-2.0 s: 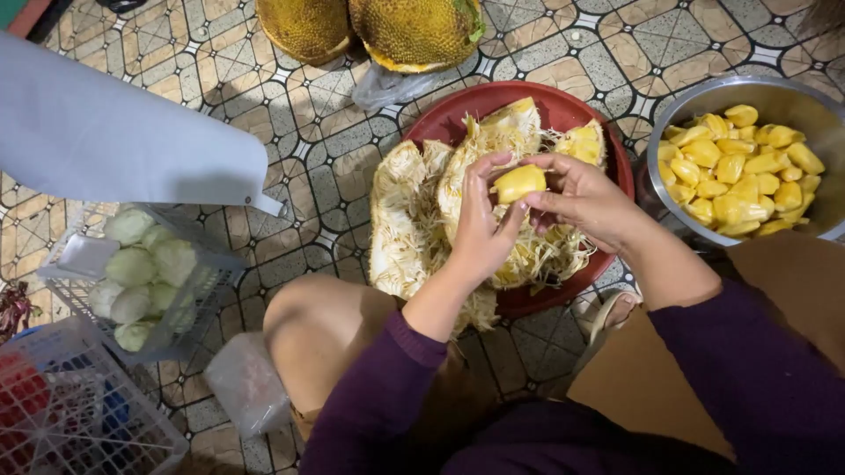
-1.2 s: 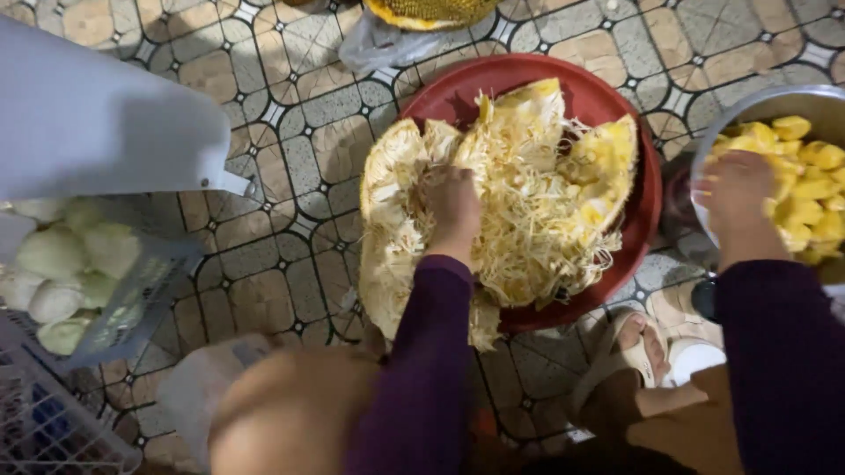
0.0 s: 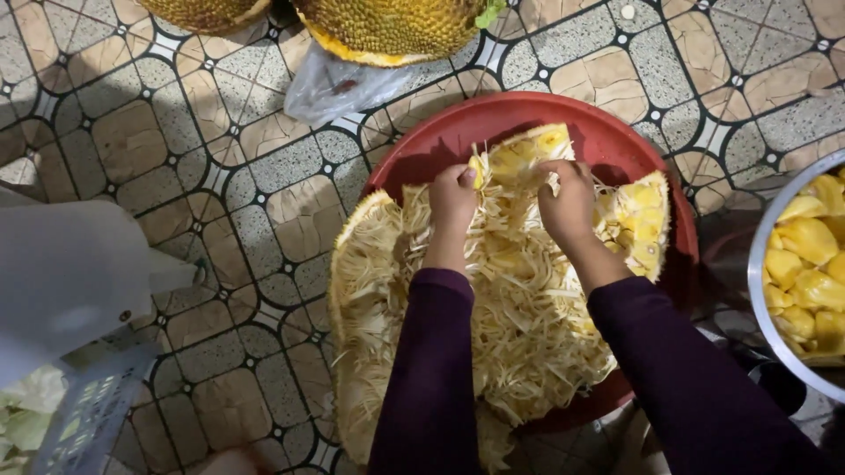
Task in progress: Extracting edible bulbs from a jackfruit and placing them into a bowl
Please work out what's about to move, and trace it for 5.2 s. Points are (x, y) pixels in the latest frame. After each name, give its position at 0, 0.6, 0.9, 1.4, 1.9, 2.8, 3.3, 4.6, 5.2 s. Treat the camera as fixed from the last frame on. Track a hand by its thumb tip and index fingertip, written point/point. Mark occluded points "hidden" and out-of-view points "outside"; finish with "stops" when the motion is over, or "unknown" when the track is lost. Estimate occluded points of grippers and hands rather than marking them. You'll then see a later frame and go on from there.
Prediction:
small yellow jackfruit bulb: (477, 172) (538, 166) (548, 178) (610, 202) hidden hidden hidden hidden hidden
large fibrous cut jackfruit section: (528, 270) (541, 285) (541, 285) (541, 285) (548, 279) (540, 275) (529, 247) (531, 269) (530, 257)
left hand: (471, 168)/(472, 167) (530, 157)/(533, 151) (544, 175)/(551, 181) (592, 211)/(592, 207) (502, 232)/(499, 233) (524, 204)/(522, 195) (512, 271)/(493, 253) (500, 301)/(490, 286) (493, 275)/(493, 270)
right hand: (544, 188)/(540, 168) (549, 173)/(545, 155) (566, 197)/(563, 183) (594, 228)/(598, 208) (811, 218)/(824, 222) (457, 337)/(452, 313) (536, 267)/(541, 249) (512, 264)/(482, 251) (498, 250)/(500, 246)

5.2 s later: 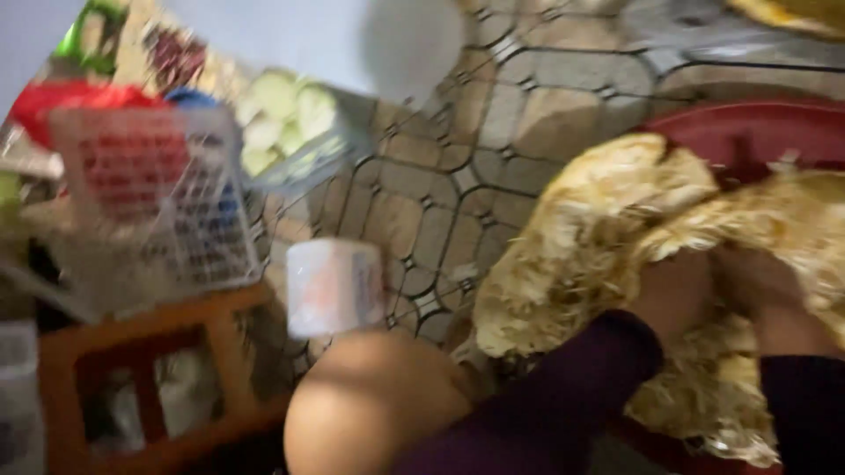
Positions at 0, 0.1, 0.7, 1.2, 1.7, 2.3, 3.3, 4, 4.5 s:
large fibrous cut jackfruit section: (746, 297) (723, 298) (730, 312) (762, 302) (754, 303) (740, 314) (776, 423) stops
left hand: (705, 278)/(703, 276) (703, 282)/(702, 275) (615, 247)/(625, 236) (703, 249)/(706, 252) (688, 266)/(694, 251) (715, 280)/(731, 267) outside outside outside
right hand: (717, 266)/(716, 267) (716, 285)/(713, 270) (646, 260)/(656, 246) (685, 284)/(705, 291) (694, 291)/(700, 276) (811, 315)/(830, 294) outside outside outside

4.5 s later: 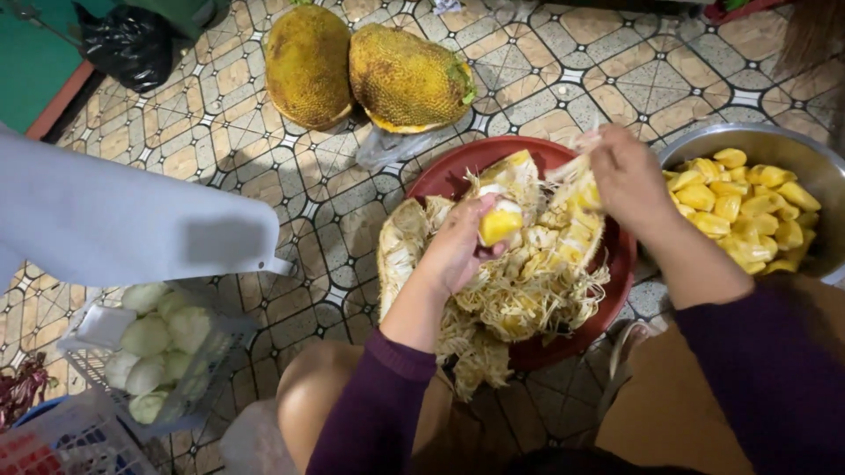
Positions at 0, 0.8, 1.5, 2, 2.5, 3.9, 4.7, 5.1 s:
yellow jackfruit bulb: (499, 223) (485, 203) (485, 216) (484, 208) (484, 194) (464, 222) (459, 190) (474, 192)
yellow jackfruit bulb: hidden hidden hidden hidden hidden (550, 220) (526, 235) (529, 225)
left hand: (491, 194)/(506, 206) (479, 186)/(477, 181) (500, 199)/(488, 194) (509, 199)/(489, 199) (498, 193)/(480, 180) (486, 200)/(494, 195) (461, 182)/(466, 172) (478, 176)/(482, 181)
right hand: (591, 164)/(572, 154) (516, 202)/(513, 214) (518, 215)/(508, 219) (524, 208)/(511, 215) (522, 197)/(507, 195) (521, 193)/(514, 199) (497, 195)/(492, 196) (514, 188)/(511, 192)

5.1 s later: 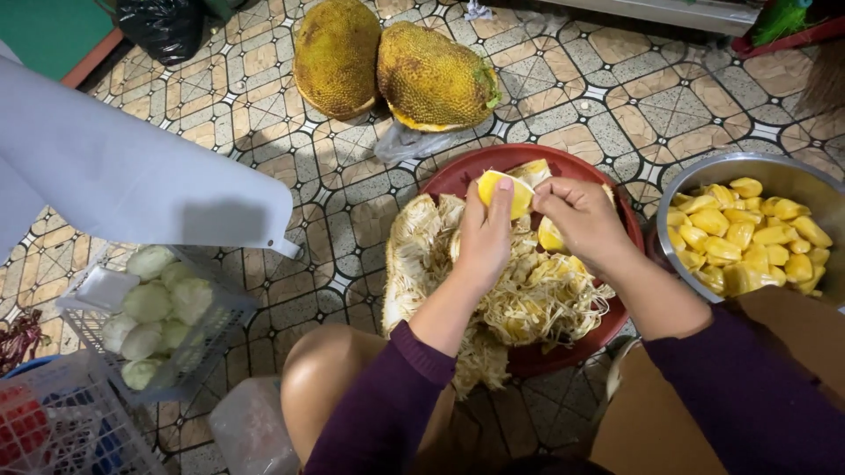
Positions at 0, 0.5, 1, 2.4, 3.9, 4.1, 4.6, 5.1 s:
yellow jackfruit bulb: (506, 194) (498, 209) (549, 207) (827, 269) stops
yellow jackfruit bulb: (551, 235) (611, 196) (586, 247) (525, 200) (532, 212) (535, 218) (536, 204) (529, 211)
left hand: (508, 179)/(508, 186) (491, 186)/(527, 214) (513, 200)/(538, 224) (544, 218)/(530, 179) (528, 210)/(533, 187) (561, 227)/(542, 199) (522, 200)/(536, 182) (549, 219)/(538, 193)
right hand: (540, 196)/(536, 200) (618, 151)/(606, 156) (560, 227)/(550, 185) (540, 197)/(533, 205) (551, 211)/(548, 214) (555, 220)/(560, 224) (551, 196)/(546, 205) (553, 212)/(553, 217)

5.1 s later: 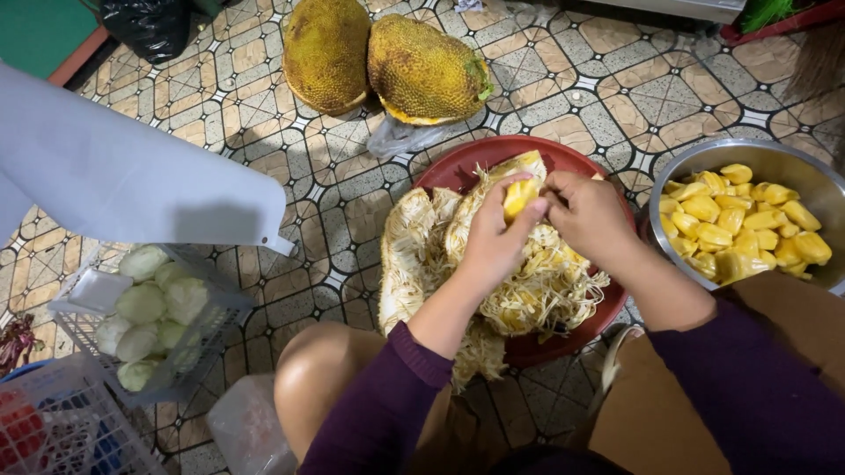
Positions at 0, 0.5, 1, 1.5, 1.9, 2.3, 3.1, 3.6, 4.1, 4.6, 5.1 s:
yellow jackfruit bulb: (520, 198) (493, 193) (502, 194) (514, 196) (504, 199) (507, 203) (506, 207) (581, 235) (599, 227) (603, 231) (629, 234)
left hand: (539, 205)/(528, 179) (469, 166)/(502, 175) (507, 184)/(510, 177) (530, 184)/(525, 183) (515, 182)/(514, 186) (513, 178)/(517, 186) (476, 167)/(516, 188) (589, 232)/(569, 232) (608, 249)/(595, 244) (597, 248)/(594, 256) (564, 254)/(560, 256)
right hand: (543, 199)/(544, 204) (573, 205)/(553, 193) (541, 209)/(532, 214) (542, 191)/(532, 190) (543, 194)/(530, 193) (534, 195)/(528, 196) (531, 196)/(528, 186) (579, 235)/(582, 229) (619, 217)/(615, 228) (620, 221)/(620, 233) (650, 218)/(645, 229)

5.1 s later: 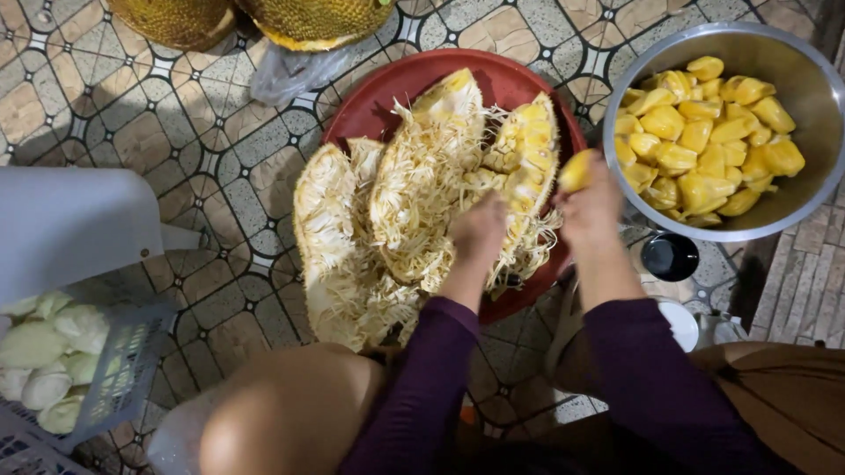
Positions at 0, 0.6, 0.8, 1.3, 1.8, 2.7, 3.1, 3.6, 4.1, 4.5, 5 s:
jackfruit bulb with white fibers: hidden hidden hidden hidden hidden (480, 148) (498, 79) (487, 123) (462, 180) (451, 213) (431, 217)
large fibrous cut jackfruit section: (452, 191) (458, 187) (455, 185) (459, 189) (455, 189) (461, 187) (462, 207) (463, 217) stops
left hand: (504, 205)/(500, 205) (471, 162)/(476, 155) (474, 163)/(473, 168) (470, 161)/(462, 156) (479, 164)/(473, 172) (486, 143)/(475, 137) (510, 43)/(501, 55) (493, 131)/(490, 120) (453, 205)/(457, 196) (441, 205)/(437, 182) (414, 207)/(432, 201)
right hand: (600, 150)/(595, 162) (523, 192)/(518, 184) (493, 212)/(495, 205) (499, 214)/(504, 207) (496, 217)/(502, 206) (507, 215)/(518, 210) (505, 196)/(510, 195) (508, 132)/(510, 135) (486, 184)/(484, 182) (501, 198)/(492, 203) (461, 207)/(460, 179)

